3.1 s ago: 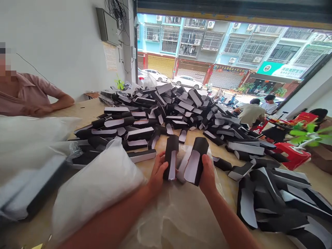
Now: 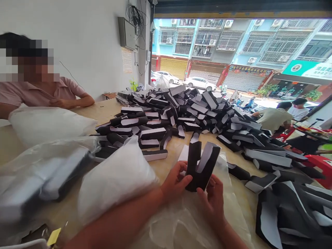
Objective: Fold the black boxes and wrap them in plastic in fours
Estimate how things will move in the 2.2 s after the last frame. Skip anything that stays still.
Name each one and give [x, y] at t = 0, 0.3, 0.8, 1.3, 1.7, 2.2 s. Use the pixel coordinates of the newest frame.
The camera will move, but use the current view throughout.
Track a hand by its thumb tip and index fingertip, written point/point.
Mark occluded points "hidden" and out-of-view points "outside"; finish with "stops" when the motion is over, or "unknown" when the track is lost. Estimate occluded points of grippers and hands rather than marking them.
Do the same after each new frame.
black and white folded box: [193, 163] [194, 162] [192, 162] [191, 160] [191, 158] [206, 154]
black and white folded box: [206, 167] [205, 164] [199, 164] [197, 162] [198, 161] [212, 156]
left hand: [191, 177]/[188, 173] [192, 178]/[190, 167] [191, 176]/[188, 164] [190, 175]/[186, 163] [190, 176]/[189, 162] [200, 214]/[207, 198]
right hand: [198, 188]/[206, 175] [197, 183]/[206, 170] [196, 182]/[203, 169] [196, 181]/[201, 168] [194, 181]/[201, 167] [211, 167]/[213, 161]

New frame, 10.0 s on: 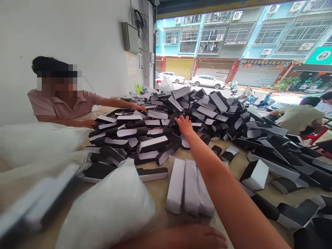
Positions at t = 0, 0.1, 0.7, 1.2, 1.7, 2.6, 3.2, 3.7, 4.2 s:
black and white folded box: [177, 127] [181, 128] [226, 149] [214, 181] [203, 203] [204, 199] [204, 201] [201, 194] [202, 196]
black and white folded box: [249, 194] [249, 194] [249, 194] [249, 194] [235, 183] [253, 181] [244, 181] [236, 161] [219, 160]
left hand: outside/[232, 248] outside/[231, 247] outside/[228, 244] [214, 246]/[217, 202] [209, 222]/[209, 200] [196, 190]/[207, 211] [200, 195]/[210, 200] [196, 190]/[207, 200] [198, 197]/[207, 198]
right hand: [179, 128]/[174, 119] [185, 129]/[180, 124] [237, 159]/[238, 153] [241, 203]/[230, 205] [239, 195]/[236, 193] [255, 203]/[258, 189] [238, 196]/[237, 185] [228, 173]/[230, 168] [211, 177]/[222, 169]

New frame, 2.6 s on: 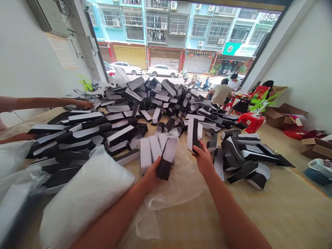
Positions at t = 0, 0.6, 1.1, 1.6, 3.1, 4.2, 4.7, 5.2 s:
black and white folded box: [168, 158] [168, 159] [165, 156] [165, 155] [161, 144] [160, 144] stops
black and white folded box: [193, 136] [187, 136] [180, 126] [171, 130] [167, 142] stops
left hand: [162, 155]/[170, 163] [164, 156]/[171, 157] [160, 154]/[169, 158] [162, 156]/[169, 156] [159, 154]/[163, 155] [162, 159]/[162, 150] stops
right hand: [193, 146]/[196, 139] [183, 145]/[184, 141] [174, 134]/[178, 132] [167, 141]/[174, 134] [172, 149]/[166, 139] [165, 150]/[169, 129] [166, 154]/[167, 130] [166, 155]/[165, 131]

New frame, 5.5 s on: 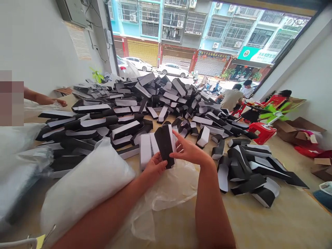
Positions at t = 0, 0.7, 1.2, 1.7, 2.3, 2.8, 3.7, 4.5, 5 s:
left hand: [168, 161]/[168, 151] [167, 160]/[167, 152] [166, 160]/[167, 153] [166, 159]/[166, 152] [166, 160]/[166, 151] [164, 157]/[165, 150] [165, 157]/[165, 150] [164, 156]/[164, 149] [173, 168]/[173, 156]
right hand: [170, 155]/[171, 130] [171, 145]/[177, 125] [170, 154]/[172, 130] [169, 154]/[172, 130] [170, 159]/[167, 136] [169, 160]/[167, 135] [169, 161]/[166, 136] [167, 156]/[164, 136] [178, 161]/[177, 140]

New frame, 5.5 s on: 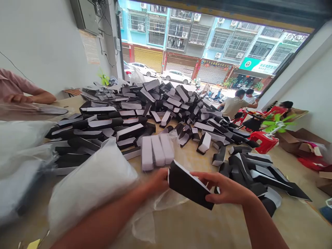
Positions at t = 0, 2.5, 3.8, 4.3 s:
black and white folded box: [189, 187] [180, 144] stops
clear plastic bag: [163, 180] [178, 175] [177, 177] [175, 183]
left hand: [180, 183]/[178, 182] [173, 177]/[179, 173] [172, 177]/[176, 174] [171, 175]/[176, 173]
right hand: [209, 199]/[190, 175] [178, 162]/[178, 153] unknown

